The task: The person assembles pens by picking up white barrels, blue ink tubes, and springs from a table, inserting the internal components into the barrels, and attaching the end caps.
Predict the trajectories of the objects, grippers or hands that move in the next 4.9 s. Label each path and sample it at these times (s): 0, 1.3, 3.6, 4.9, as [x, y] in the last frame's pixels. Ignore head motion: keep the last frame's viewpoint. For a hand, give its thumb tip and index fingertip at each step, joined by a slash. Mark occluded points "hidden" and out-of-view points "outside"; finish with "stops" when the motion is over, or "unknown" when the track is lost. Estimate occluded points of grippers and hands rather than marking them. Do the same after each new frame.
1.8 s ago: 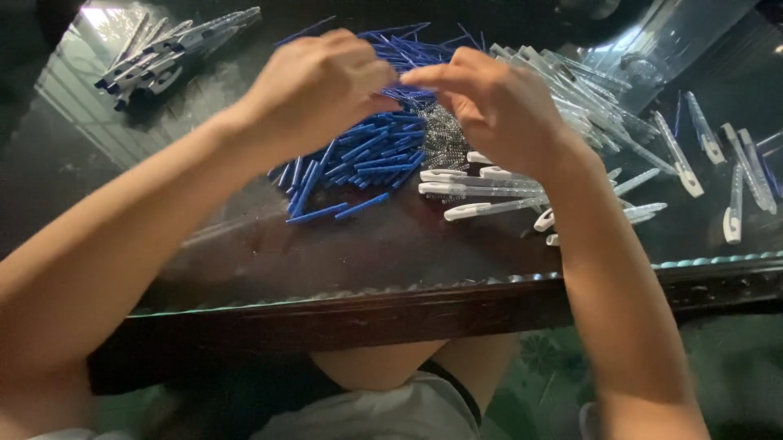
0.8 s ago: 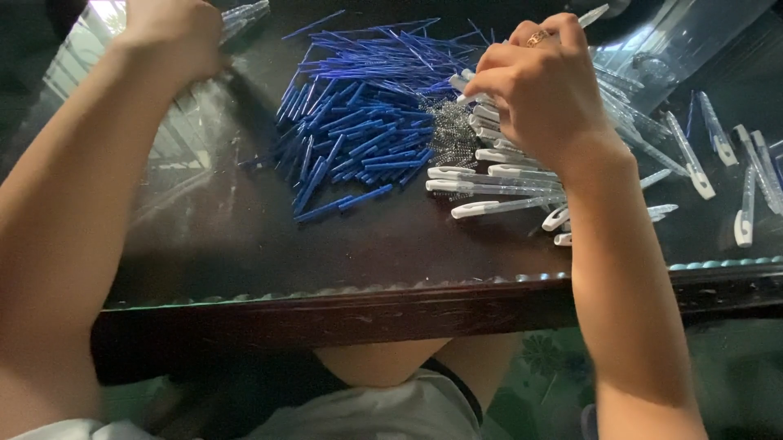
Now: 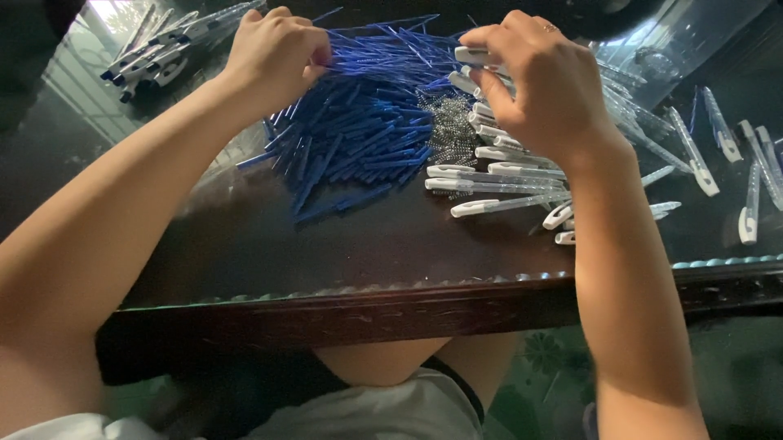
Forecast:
clear pen barrel with white clip: [520, 54] [445, 39] hidden hidden
clear pen with white clip: hidden hidden outside [507, 71]
left hand: [322, 64]/[321, 60] [346, 47]/[343, 48] [352, 16]/[334, 30] [389, 113]/[350, 96]
right hand: [480, 73]/[469, 45] [409, 60]/[401, 49] unknown

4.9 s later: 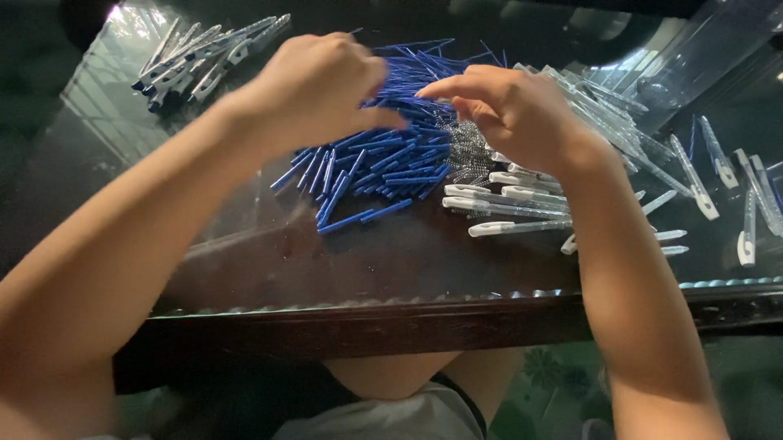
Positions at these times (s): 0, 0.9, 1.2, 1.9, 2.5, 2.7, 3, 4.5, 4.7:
clear pen with white clip: [514, 93] [543, 83] [545, 98] hidden hidden hidden hidden hidden hidden
clear pen with white clip: hidden hidden [222, 73] [328, 80] [474, 89] [476, 87] [514, 79] [557, 83] [549, 99]
left hand: [399, 128]/[362, 110] [288, 64]/[236, 74] [206, 71]/[198, 76] unknown
right hand: [464, 109]/[428, 93] [516, 95]/[494, 79] [534, 89]/[509, 62] [448, 85]/[463, 9] [447, 95]/[436, 90] [445, 91]/[431, 78] [477, 87]/[428, 57] [552, 90]/[512, 56] [542, 92]/[511, 65]

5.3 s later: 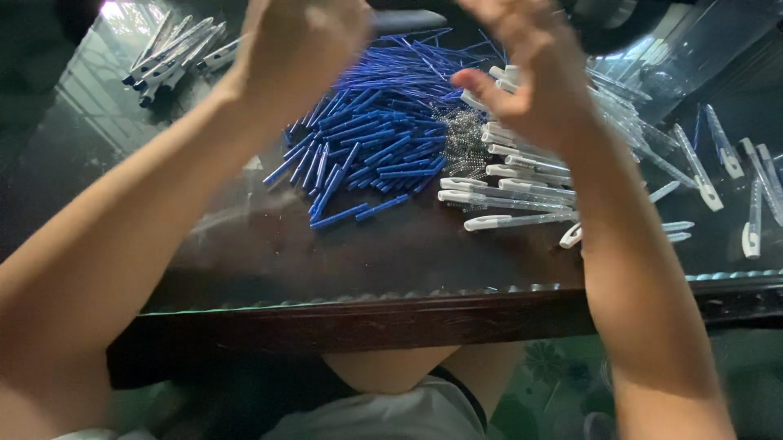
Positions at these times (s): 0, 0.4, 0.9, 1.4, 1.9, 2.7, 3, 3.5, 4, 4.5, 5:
clear pen with white clip: [379, 22] [469, 80] [464, 92] [511, 70] [516, 76] [541, 74] [533, 87] hidden hidden hidden hidden
clear pen with white clip: [232, 50] [232, 50] [232, 50] [232, 50] [232, 50] [232, 50] [232, 50] [420, 33] [462, 75] [476, 80] [513, 63]
left hand: [367, 23]/[365, 24] [414, 69]/[400, 55] [397, 96]/[379, 103] [353, 103]/[342, 96] [373, 64]/[373, 60] [217, 58]/[186, 50] [246, 64]/[202, 58] [405, 33]/[390, 49] [407, 76]/[376, 73] [377, 86]/[352, 116] [340, 101]/[330, 105]
right hand: [453, 72]/outside [449, 71]/[452, 84] [429, 98]/[409, 78] [483, 81]/[440, 54] [476, 94]/[448, 71] [497, 80]/[496, 63] [495, 80]/[494, 61] [453, 75]/[436, 18] [439, 75]/[429, 65] [463, 84]/[406, 67] [508, 67]/[453, 43]

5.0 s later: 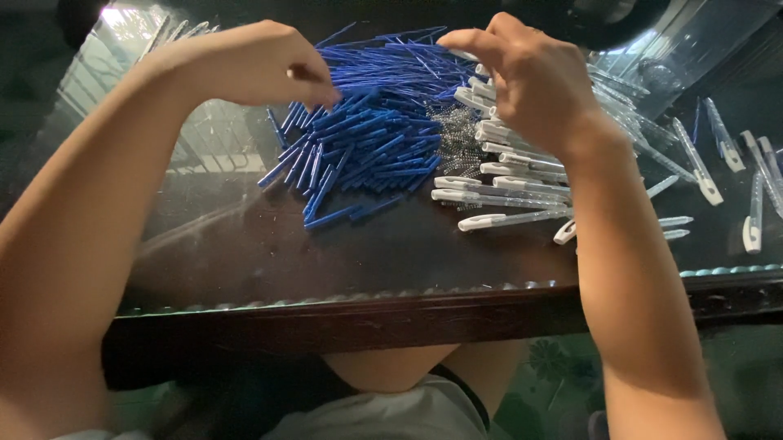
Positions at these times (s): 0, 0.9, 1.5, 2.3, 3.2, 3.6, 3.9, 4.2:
clear pen with white clip: [508, 61] [554, 59] [554, 69] hidden hidden hidden hidden hidden
clear pen with white clip: hidden hidden hidden hidden [434, 68] [475, 87] [467, 86] [485, 73]
left hand: [336, 102]/[327, 106] [325, 43]/[314, 68] [210, 78]/[175, 70] [224, 78]/[181, 58] [429, 55]/[425, 58] [400, 60]/[391, 72] [418, 93]/[383, 76] [391, 58]/[357, 85]
right hand: [505, 65]/[448, 42] [501, 92]/[457, 80] [553, 73]/[514, 43] [501, 66]/[490, 36] [435, 83]/[417, 39] [446, 90]/[438, 86] [432, 91]/[423, 83] [455, 78]/[410, 50]

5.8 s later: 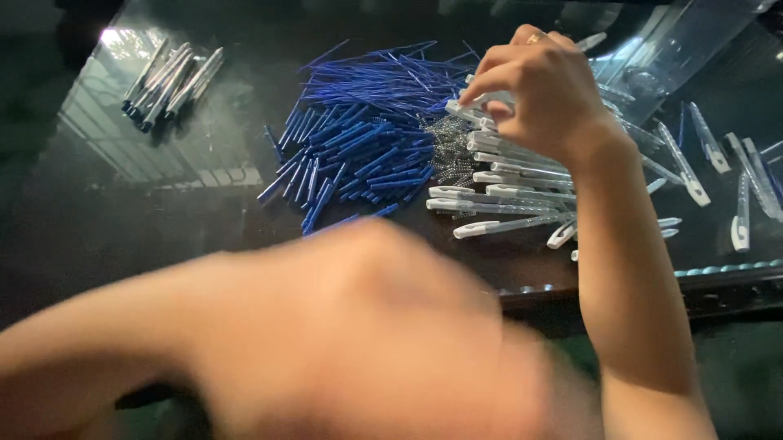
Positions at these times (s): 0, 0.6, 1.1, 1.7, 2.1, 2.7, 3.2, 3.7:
clear pen with white clip: [532, 71] [523, 73] [521, 96] hidden hidden hidden hidden hidden
clear pen with white clip: [196, 81] [196, 81] [196, 81] [196, 81] [222, 91] [266, 27] [422, 102] [431, 118]
right hand: [487, 111]/[467, 103] [515, 81]/[480, 53] [493, 88]/[481, 53] [465, 103]/[458, 76] [432, 137]/[431, 128] [499, 63]/[504, 46] [401, 104]/[388, 88] [398, 117]/[373, 103]

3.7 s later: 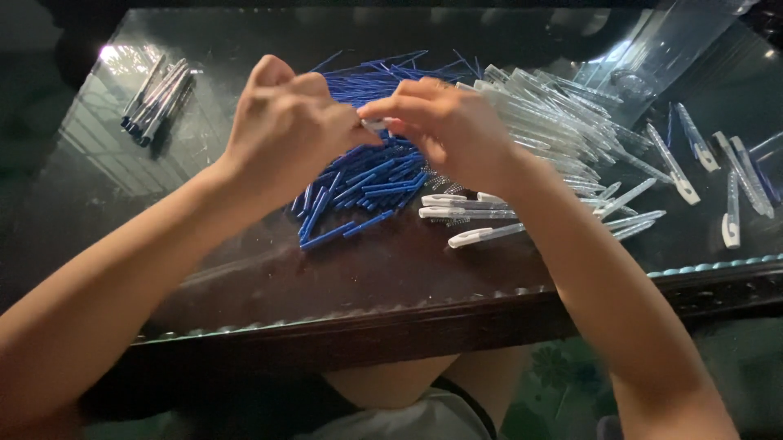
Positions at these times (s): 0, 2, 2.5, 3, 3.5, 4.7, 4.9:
clear pen with white clip: [422, 125] [407, 45] [413, 61] [417, 57] [409, 71] [522, 84] [518, 90]
left hand: [377, 129]/[337, 140] [332, 76]/[342, 106] [334, 86]/[339, 118] [333, 82]/[340, 105] [358, 102]/[324, 96] [329, 145]/[311, 147] [347, 141]/[325, 102]
right hand: [393, 124]/[368, 111] [506, 7]/[499, 12] [501, 6]/[494, 22] [500, 18]/[503, 32] [487, 36]/[465, 49] [481, 97]/[462, 82] [474, 104]/[454, 88]

